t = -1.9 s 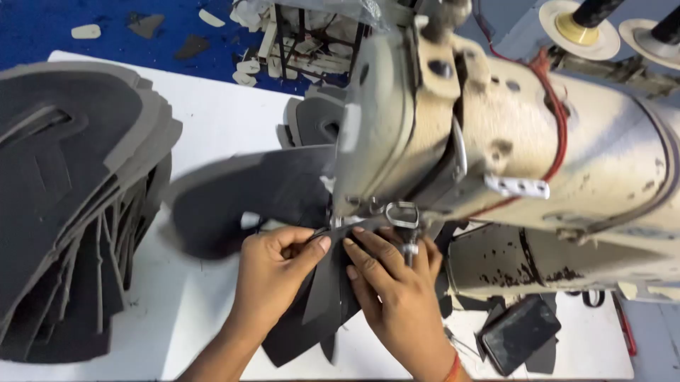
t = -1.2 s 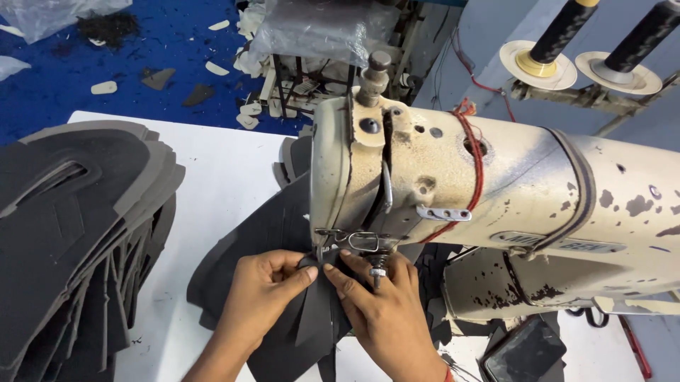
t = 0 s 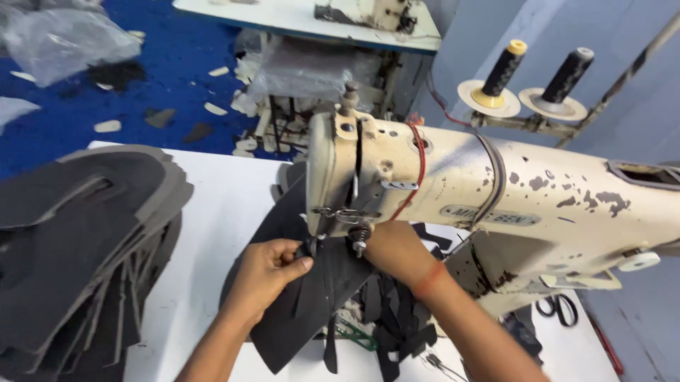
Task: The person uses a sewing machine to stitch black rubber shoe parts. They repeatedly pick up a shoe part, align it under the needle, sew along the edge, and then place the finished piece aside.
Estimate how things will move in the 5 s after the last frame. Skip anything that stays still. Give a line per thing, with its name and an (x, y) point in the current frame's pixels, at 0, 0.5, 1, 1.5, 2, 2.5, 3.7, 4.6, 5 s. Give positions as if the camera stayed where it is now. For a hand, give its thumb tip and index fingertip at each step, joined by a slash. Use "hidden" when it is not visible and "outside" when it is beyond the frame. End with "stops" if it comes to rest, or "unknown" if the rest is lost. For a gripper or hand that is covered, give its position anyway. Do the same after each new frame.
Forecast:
black rubber shoe upper: (313, 292) (320, 286) (314, 291) (320, 283) (318, 275) (317, 280) (308, 265) (317, 252) (313, 244)
black rubber shoe upper: (278, 223) (300, 194) (300, 182) stops
left hand: (310, 264)/(309, 256) (312, 261)/(310, 252) (309, 265)/(310, 259) (311, 261)/(307, 262) (310, 253)/(310, 250) (315, 263)/(313, 258) (312, 245)/(315, 225) (309, 250)/(303, 243) (307, 240)/(304, 234)
right hand: (365, 242)/(363, 238) (341, 212)/(341, 204) (356, 224)/(355, 216) (328, 301)/(335, 276) (317, 291)/(331, 276) (327, 280)/(334, 265) (332, 257)/(334, 247) (322, 299)/(334, 266) (320, 286)/(329, 256)

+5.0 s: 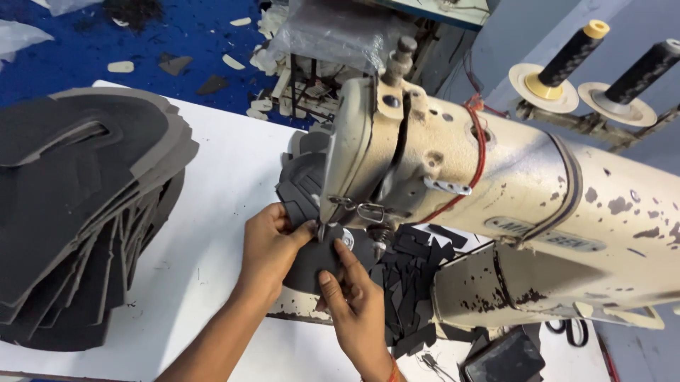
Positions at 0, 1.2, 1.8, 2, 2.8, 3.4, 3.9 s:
black rubber shoe upper: (319, 228) (305, 295) (295, 282) (296, 279) (287, 260) (266, 225) (270, 209)
left hand: (313, 224)/(310, 217) (323, 249)/(318, 250) (315, 238)/(315, 233) (315, 241)/(314, 233) (319, 213)/(316, 193) (316, 238)/(321, 249) (315, 233)/(321, 246)
right hand: (321, 276)/(335, 243) (344, 269)/(341, 247) (340, 270)/(337, 248) (330, 292)/(335, 258) (325, 270)/(343, 236) (325, 268)/(344, 240) (345, 274)/(339, 246)

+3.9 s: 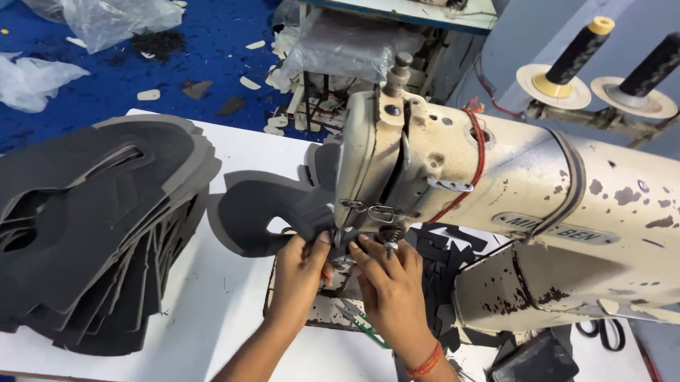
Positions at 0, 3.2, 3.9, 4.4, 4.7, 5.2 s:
black rubber shoe upper: (285, 212) (307, 191) stops
black rubber shoe upper: hidden hidden hidden (354, 355) (375, 337) (383, 358)
small black strip: hidden hidden (440, 264) (475, 330) (369, 358) (367, 375)
right hand: (360, 273)/(353, 245) (361, 381)/(371, 371) (448, 267)/(441, 259) (505, 318)/(509, 294) outside/(372, 368) outside/(383, 369)

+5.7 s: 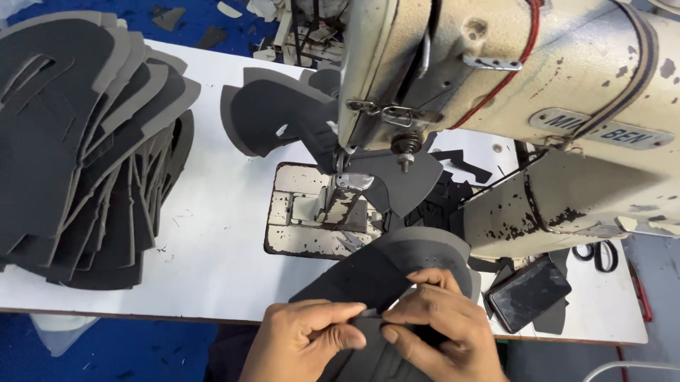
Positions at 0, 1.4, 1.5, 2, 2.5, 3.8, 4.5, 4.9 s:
black rubber shoe upper: (295, 119) (295, 119) (295, 119) (295, 119) (295, 119) (278, 150) (325, 69) (325, 69)
black rubber shoe upper: (377, 292) (410, 308) (412, 308) (349, 241) (337, 229) (335, 228) (341, 212) (331, 218)
small black strip: (371, 316) (387, 325) (390, 324) (350, 190) (334, 173) hidden hidden hidden
left hand: (362, 331)/(361, 305) (383, 337)/(381, 338) (390, 335)/(386, 332) (348, 204)/(349, 200) (335, 182)/(337, 186) (335, 188)/(332, 184) (333, 183)/(335, 181) (328, 177)/(331, 174)
right hand: (387, 334)/(393, 316) (403, 345)/(412, 333) (409, 342)/(416, 333) (362, 219)/(362, 192) (357, 191)/(352, 169) (375, 155)/(365, 146) (355, 234)/(368, 201) (346, 211)/(359, 189)

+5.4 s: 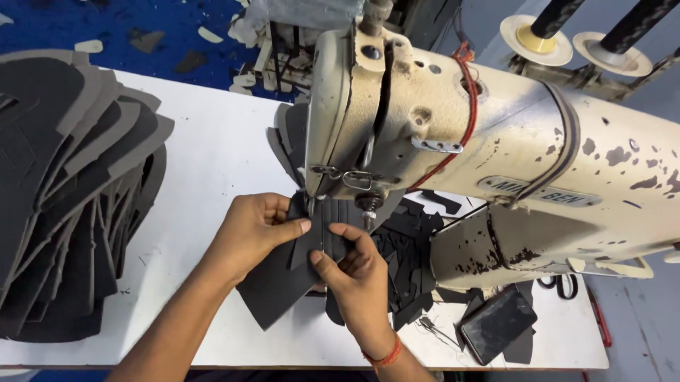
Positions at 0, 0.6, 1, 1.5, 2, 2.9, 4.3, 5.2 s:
black rubber shoe upper: (308, 249) (297, 236) (297, 226) (307, 215) (302, 216) (272, 272) (282, 281) (269, 251)
left hand: (307, 224)/(304, 217) (304, 213)/(305, 187) (304, 204)/(309, 184) (301, 215)/(288, 198) (299, 201)/(284, 188) (297, 223)/(288, 219) (302, 222)/(302, 230) (299, 204)/(299, 192)
right hand: (316, 254)/(329, 230) (328, 224)/(333, 205) (328, 216)/(332, 204) (314, 264)/(331, 228) (315, 247)/(327, 214) (323, 252)/(330, 233) (326, 251)/(325, 227) (316, 253)/(325, 216)

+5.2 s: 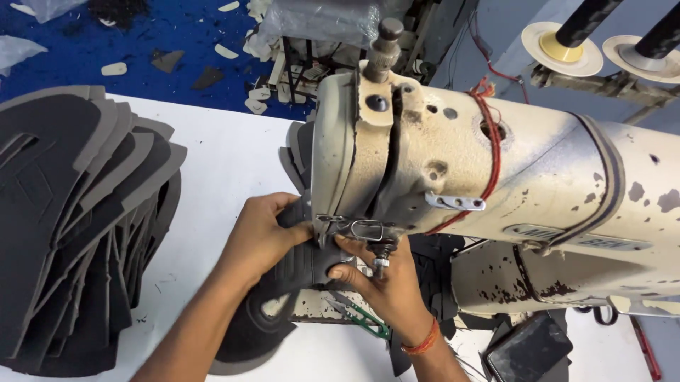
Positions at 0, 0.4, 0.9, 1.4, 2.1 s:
black rubber shoe upper: (285, 276) (265, 265) (260, 245) (266, 216) (283, 185)
left hand: (314, 226)/(314, 213) (306, 254)/(299, 253) (318, 244)/(322, 260) (317, 230)/(327, 236) (321, 215)/(316, 231)
right hand: (331, 278)/(340, 239) (335, 268)/(349, 235) (336, 265)/(352, 237) (376, 279)/(349, 244) (588, 274)/(616, 277)

